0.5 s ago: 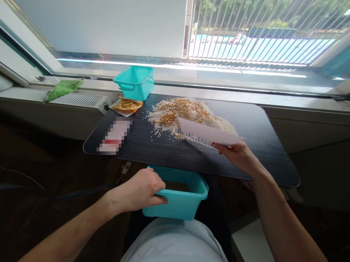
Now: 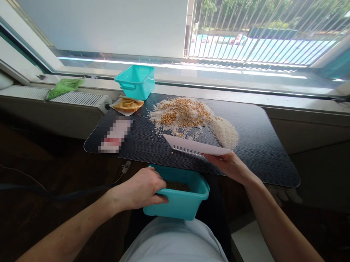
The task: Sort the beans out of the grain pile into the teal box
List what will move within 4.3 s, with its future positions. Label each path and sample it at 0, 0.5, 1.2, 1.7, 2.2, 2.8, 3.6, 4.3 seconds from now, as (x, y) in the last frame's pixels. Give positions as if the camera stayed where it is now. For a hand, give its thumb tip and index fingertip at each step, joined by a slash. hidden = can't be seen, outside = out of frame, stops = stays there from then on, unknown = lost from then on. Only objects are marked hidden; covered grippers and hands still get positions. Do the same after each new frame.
white slotted plastic scraper: (195, 147) (204, 131) (200, 136) (202, 135) (206, 157) (204, 130) (204, 130) (199, 138)
right hand: (205, 155)/(201, 154) (211, 144)/(209, 143) (207, 146)/(206, 146) (209, 145)/(206, 145) (213, 167)/(207, 162) (211, 141)/(209, 142) (210, 143)/(208, 146) (207, 150)/(203, 148)

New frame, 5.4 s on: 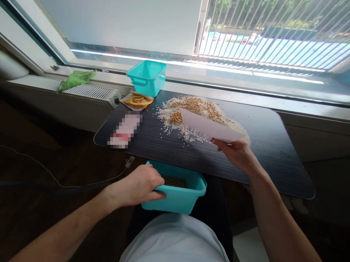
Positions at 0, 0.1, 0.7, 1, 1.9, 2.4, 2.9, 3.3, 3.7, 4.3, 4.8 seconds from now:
teal plastic box with beans: (173, 188) (176, 190) (179, 191) (179, 191) (168, 185) (155, 179) (145, 175) (144, 174) (143, 176) (188, 197) (185, 195)
white slotted plastic scraper: (208, 128) (208, 128) (206, 128) (211, 134) (206, 140) (172, 140) (152, 133) (150, 133) (162, 138) (221, 133) (203, 127)
left hand: (163, 194)/(153, 192) (165, 196)/(155, 194) (167, 197)/(158, 194) (168, 197)/(158, 193) (157, 190)/(148, 188) (147, 186)/(137, 185) (137, 182)/(127, 183) (137, 181)/(126, 183) (136, 183)/(127, 183) (175, 197)/(164, 192) (174, 197)/(165, 191)
right hand: (213, 141)/(211, 142) (214, 140)/(213, 141) (213, 140)/(210, 139) (218, 145)/(216, 146) (214, 151)/(210, 151) (181, 151)/(177, 149) (162, 135)/(162, 140) (160, 134)/(159, 139) (170, 144)/(168, 143) (224, 147)/(220, 146) (212, 137)/(209, 137)

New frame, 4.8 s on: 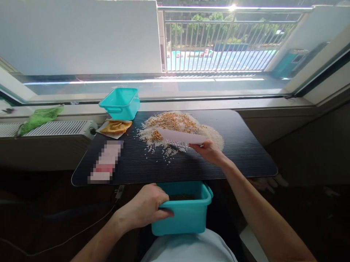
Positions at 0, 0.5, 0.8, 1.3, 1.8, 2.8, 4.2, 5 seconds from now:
teal plastic box with beans: (181, 207) (176, 207) (176, 206) (174, 206) (164, 205) (174, 206) stops
white slotted plastic scraper: (182, 138) (183, 141) (188, 144) (182, 150) (184, 146) (188, 138) (186, 152) (189, 136)
left hand: (171, 214)/(160, 211) (165, 213)/(155, 212) (166, 212)/(157, 210) (164, 213)/(154, 212) (156, 215)/(145, 215) (165, 214)/(155, 214) stops
right hand: (191, 145)/(190, 145) (192, 147)/(192, 150) (196, 150)/(194, 152) (192, 156)/(188, 156) unknown

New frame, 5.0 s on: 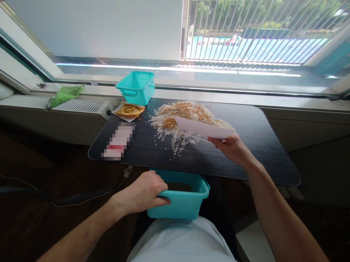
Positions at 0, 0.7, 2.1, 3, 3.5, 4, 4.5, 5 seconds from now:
white slotted plastic scraper: (202, 130) (198, 130) (196, 137) (189, 143) (183, 158) (202, 130) (201, 128) (197, 133)
right hand: (210, 138)/(208, 139) (206, 140)/(203, 140) (205, 148)/(203, 149) (200, 153)/(199, 157) (198, 164)/(193, 165) (208, 142)/(206, 143) (206, 140)/(204, 142) (204, 145)/(203, 147)

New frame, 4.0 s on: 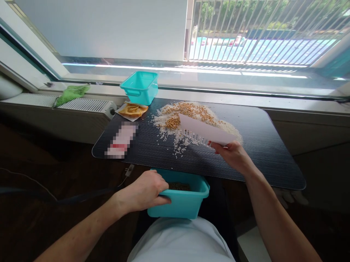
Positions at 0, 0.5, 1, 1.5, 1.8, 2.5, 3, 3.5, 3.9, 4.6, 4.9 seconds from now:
teal plastic box with beans: (177, 194) (178, 194) (177, 193) (177, 194) (178, 194) (177, 194) (176, 194) (171, 196) (173, 195) (187, 200) (191, 200)
white slotted plastic scraper: (205, 131) (204, 129) (200, 134) (200, 140) (194, 144) (197, 150) (185, 160) (169, 162) (185, 142) (229, 135) (228, 135)
left hand: (167, 201)/(159, 196) (168, 200)/(159, 197) (168, 200)/(159, 196) (168, 199)/(159, 197) (168, 199)/(159, 197) (167, 200)/(158, 196) (167, 200)/(157, 196) (163, 202)/(155, 199) (165, 202)/(157, 199) (176, 204)/(168, 201) (180, 204)/(172, 200)
right hand: (211, 144)/(208, 144) (209, 141)/(206, 144) (207, 146)/(205, 148) (207, 151)/(206, 155) (203, 153)/(201, 156) (208, 161)/(209, 166) (197, 169)/(191, 166) (181, 173)/(176, 171) (188, 156)/(186, 158) (226, 148)/(222, 156) (228, 146)/(224, 150)

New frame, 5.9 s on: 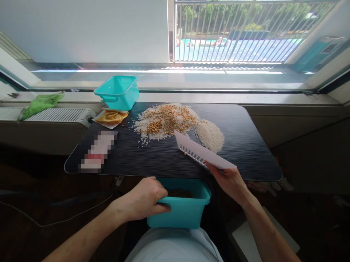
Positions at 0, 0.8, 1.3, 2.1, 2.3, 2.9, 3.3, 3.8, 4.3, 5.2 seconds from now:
teal plastic box with beans: (178, 203) (176, 203) (175, 203) (175, 203) (175, 202) (173, 202) (172, 201) (172, 202) (173, 203) (180, 196)
white slotted plastic scraper: (201, 153) (206, 132) (195, 134) (190, 158) (192, 169) (193, 129) (185, 130) (183, 136) (183, 141) (197, 143)
left hand: (167, 209)/(159, 205) (165, 210)/(156, 207) (164, 209)/(155, 206) (165, 209)/(154, 205) (165, 209)/(153, 205) (161, 209)/(153, 205) (161, 208)/(151, 204) (162, 209)/(153, 205) (162, 211)/(153, 207) (171, 202)/(162, 200)
right hand: (208, 165)/(204, 161) (211, 145)/(211, 151) (201, 146)/(201, 148) (200, 168)/(195, 165) (203, 171)/(200, 171) (200, 134)/(197, 135) (193, 135)/(190, 137) (192, 139)/(189, 142) (192, 144)/(188, 145) (201, 158)/(201, 155)

